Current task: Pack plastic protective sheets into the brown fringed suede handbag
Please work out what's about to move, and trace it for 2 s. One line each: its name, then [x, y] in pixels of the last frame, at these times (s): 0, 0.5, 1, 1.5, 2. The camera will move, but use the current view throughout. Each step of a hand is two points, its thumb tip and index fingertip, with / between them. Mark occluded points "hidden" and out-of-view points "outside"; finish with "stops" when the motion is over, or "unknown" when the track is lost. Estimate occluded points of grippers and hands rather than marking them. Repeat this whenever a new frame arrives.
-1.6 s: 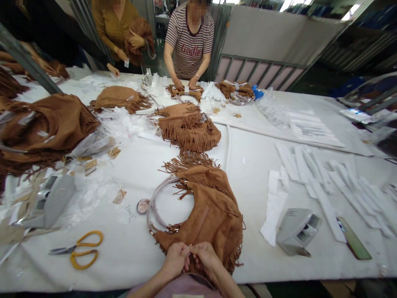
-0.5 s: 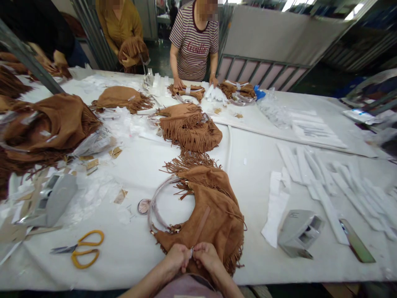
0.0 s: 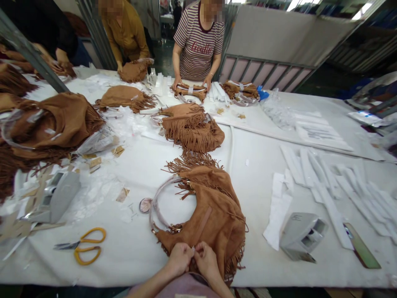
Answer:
left hand: [194, 248]/[191, 257] [195, 243]/[189, 261] [194, 251]/[193, 243] [195, 253]/[192, 245] [192, 243]/[195, 251]
right hand: [196, 252]/[197, 251] [196, 244]/[200, 238] [200, 242]/[200, 234] [199, 238]/[195, 231] [212, 212]/[213, 210]

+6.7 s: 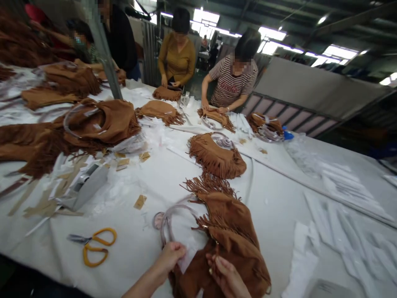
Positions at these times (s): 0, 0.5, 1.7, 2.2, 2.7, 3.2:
brown fringed suede handbag: [225, 242] [229, 250] [229, 247] [228, 244] [228, 242] [226, 241]
small translucent plastic sheet: [185, 258] [204, 273] [202, 260] stops
left hand: [189, 247]/[185, 255] [210, 264]/[203, 273] [209, 255]/[203, 259] [210, 247]/[204, 254] [211, 246]/[205, 252] [214, 243]/[208, 249]
right hand: [215, 259]/[211, 258] [213, 259]/[214, 273] [210, 245]/[206, 250] [218, 229]/[221, 219] [216, 231]/[218, 238] [214, 236]/[216, 240]

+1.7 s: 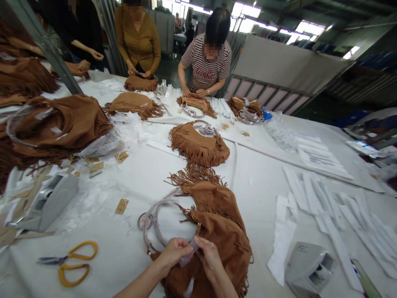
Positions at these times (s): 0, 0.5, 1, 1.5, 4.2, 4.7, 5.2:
left hand: [194, 246]/[190, 250] [196, 238]/[191, 245] [197, 237]/[193, 243] [199, 234]/[195, 239] unknown
right hand: [195, 236]/[192, 242] [203, 219]/[206, 208] [200, 221]/[204, 227] [199, 226]/[202, 229] unknown

